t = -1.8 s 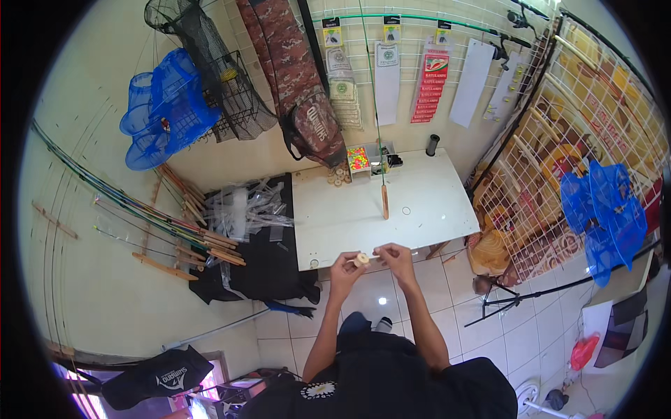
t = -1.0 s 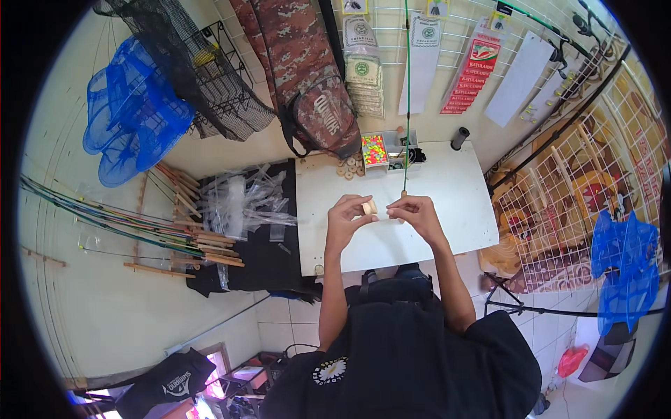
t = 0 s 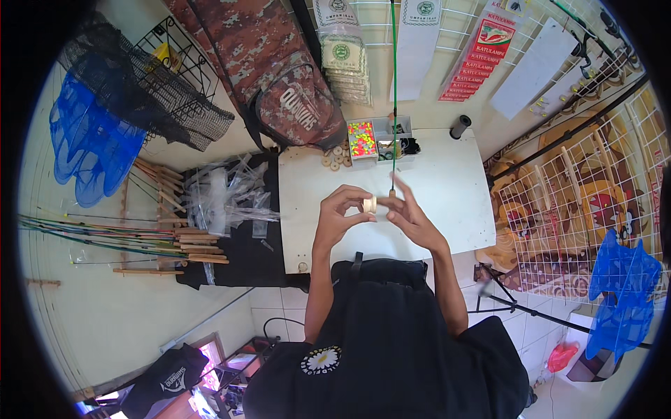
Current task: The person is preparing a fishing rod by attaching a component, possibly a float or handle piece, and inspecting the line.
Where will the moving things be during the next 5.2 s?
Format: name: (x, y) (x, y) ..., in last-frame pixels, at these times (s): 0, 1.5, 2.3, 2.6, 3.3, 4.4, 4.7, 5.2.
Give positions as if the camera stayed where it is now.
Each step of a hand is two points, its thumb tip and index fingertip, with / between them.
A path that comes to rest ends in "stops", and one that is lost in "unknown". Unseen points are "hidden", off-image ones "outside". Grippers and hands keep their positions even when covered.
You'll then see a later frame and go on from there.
small wooden line spool: (369, 204) (335, 193) (353, 193) (365, 192) (335, 184) (356, 189) (360, 184) (369, 189)
left hand: (373, 218)/(369, 196) (342, 205)/(333, 185) (356, 199)/(363, 186) (379, 189)/(385, 188) (349, 175)/(351, 176) (371, 195)/(367, 182) (367, 193)/(361, 171) (363, 191)/(369, 182)
right hand: (388, 214)/(389, 182) (396, 185)/(395, 193) (406, 180)/(401, 182) (387, 196)/(383, 196) (392, 214)/(390, 214) (387, 182)/(386, 180) (382, 191)/(379, 186) (375, 194)/(389, 191)

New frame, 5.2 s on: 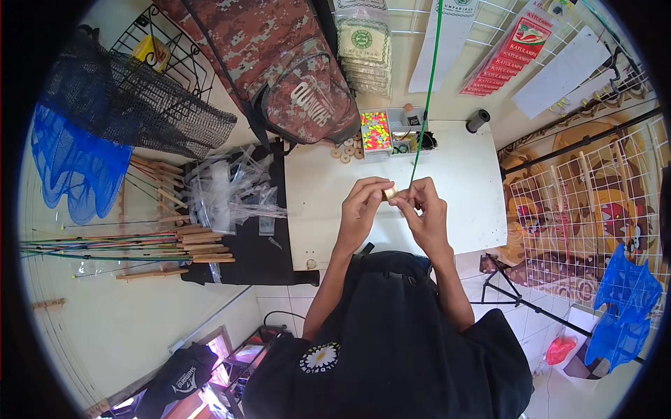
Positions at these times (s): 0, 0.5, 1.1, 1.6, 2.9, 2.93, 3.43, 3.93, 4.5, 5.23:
small wooden line spool: (389, 193) (390, 195) (393, 197) (388, 196) (401, 212) (401, 213) (388, 200) (380, 193) (381, 193) (388, 197)
left hand: (382, 195)/(389, 185) (386, 194)/(391, 191) (388, 197)/(391, 196) (381, 191)/(381, 189) (396, 208)/(394, 205) (396, 208)/(394, 206) (385, 199)/(384, 198) (374, 190)/(372, 189) (372, 187)/(373, 188) (377, 192)/(382, 186)
right hand: (395, 198)/(410, 196) (398, 198)/(417, 199) (397, 205)/(416, 206) (398, 211)/(400, 209) (410, 204)/(412, 200) (410, 203)/(412, 200) (396, 193)/(397, 191) (393, 200)/(393, 194) (389, 211)/(390, 207) (395, 212)/(398, 209)

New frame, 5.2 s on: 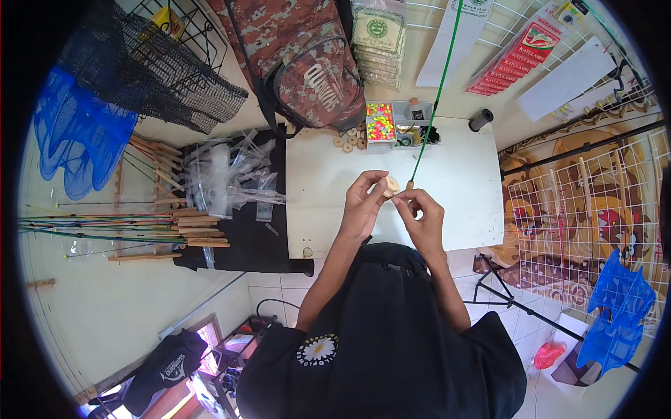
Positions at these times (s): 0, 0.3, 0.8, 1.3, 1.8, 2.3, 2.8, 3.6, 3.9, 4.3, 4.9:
small wooden line spool: (391, 186) (390, 187) (392, 189) (396, 185) (392, 184) (396, 191) (400, 193) (393, 189) (394, 193) (403, 202) (395, 196)
left hand: (380, 181)/(386, 175) (380, 181)/(385, 175) (386, 182)/(392, 178) (397, 191)/(399, 174) (384, 181)/(390, 173) (389, 186)/(393, 179) (395, 194)/(395, 184) (387, 185)/(389, 179) (390, 188)/(392, 182) (399, 198)/(401, 192) (394, 190)/(394, 188)
right hand: (397, 201)/(400, 199) (402, 199)/(404, 194) (401, 200)/(403, 195) (400, 200)/(405, 194) (402, 203)/(406, 197) (399, 205)/(399, 204) (407, 180)/(409, 179) (395, 204)/(395, 202) (400, 208)/(400, 206) (410, 189)/(409, 193) (405, 195)/(406, 194)

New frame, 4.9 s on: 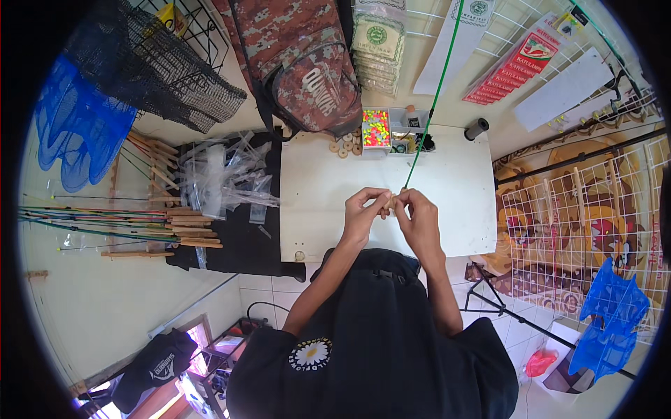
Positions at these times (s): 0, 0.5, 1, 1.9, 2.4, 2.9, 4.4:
small wooden line spool: (389, 202) (398, 212) (399, 212) (396, 208) (406, 221) (402, 217) (404, 223)
left hand: (388, 195)/(388, 194) (396, 204)/(397, 204) (398, 207)/(399, 206) (397, 202)/(395, 199) (406, 215)/(407, 214) stops
right hand: (399, 201)/(400, 200) (400, 220)/(398, 221) (408, 206)/(410, 207) (401, 222)/(399, 224) (406, 222)/(407, 224) (407, 199)/(408, 203) (401, 227)/(392, 233)

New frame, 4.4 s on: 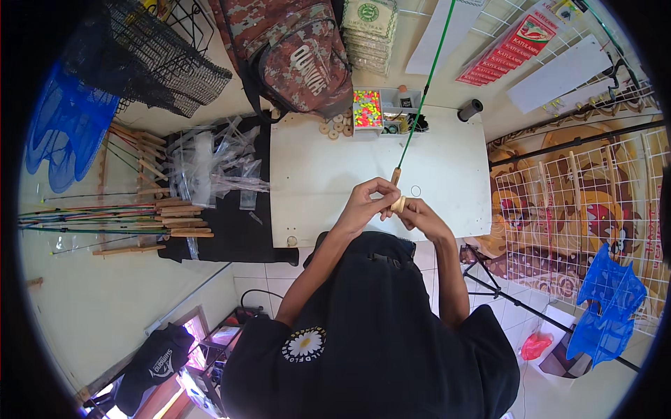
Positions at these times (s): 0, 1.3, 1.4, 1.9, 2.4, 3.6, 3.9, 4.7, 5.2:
small wooden line spool: (397, 204) (392, 198) (393, 198) (396, 196) (395, 198) (419, 203) (429, 208) (432, 223) (443, 228)
left hand: (396, 194)/(396, 195) (396, 204)/(388, 193) (397, 205)/(389, 193) (394, 206)/(393, 188) (392, 205)/(391, 191) (420, 211)/(408, 195) (429, 212)/(424, 197) (435, 231)/(425, 215) (447, 235)/(436, 222)
right hand: (395, 209)/(386, 216) (406, 199)/(406, 196) (407, 201)/(406, 198) (409, 209)/(407, 206) (412, 205)/(410, 204) (439, 217)/(435, 215) (445, 223)/(441, 224) (450, 215)/(449, 217) (445, 241)/(443, 242)

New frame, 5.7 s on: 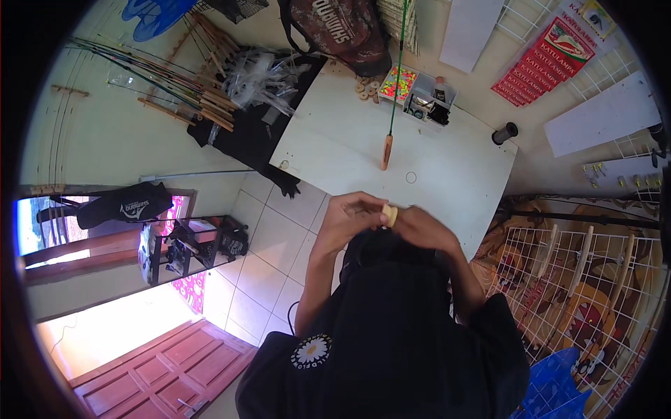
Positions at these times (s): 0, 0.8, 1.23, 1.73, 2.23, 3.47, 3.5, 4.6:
small wooden line spool: (389, 216) (381, 230) (376, 232) (368, 215) (373, 228) (339, 186) (339, 186) (372, 198)
left hand: (383, 213)/(384, 201) (375, 227)/(375, 215) (371, 233)/(372, 222) (366, 220)/(367, 210) (367, 228)/(369, 217) (341, 190)/(335, 178) (341, 189)/(335, 177) (369, 201)/(368, 190)
right hand: (390, 218)/(387, 220) (383, 233)/(383, 233) (387, 225)/(386, 226) (377, 242)/(377, 244) (381, 221)/(381, 222) (397, 218)/(393, 224) (397, 219)/(392, 225) (383, 232)/(383, 237)

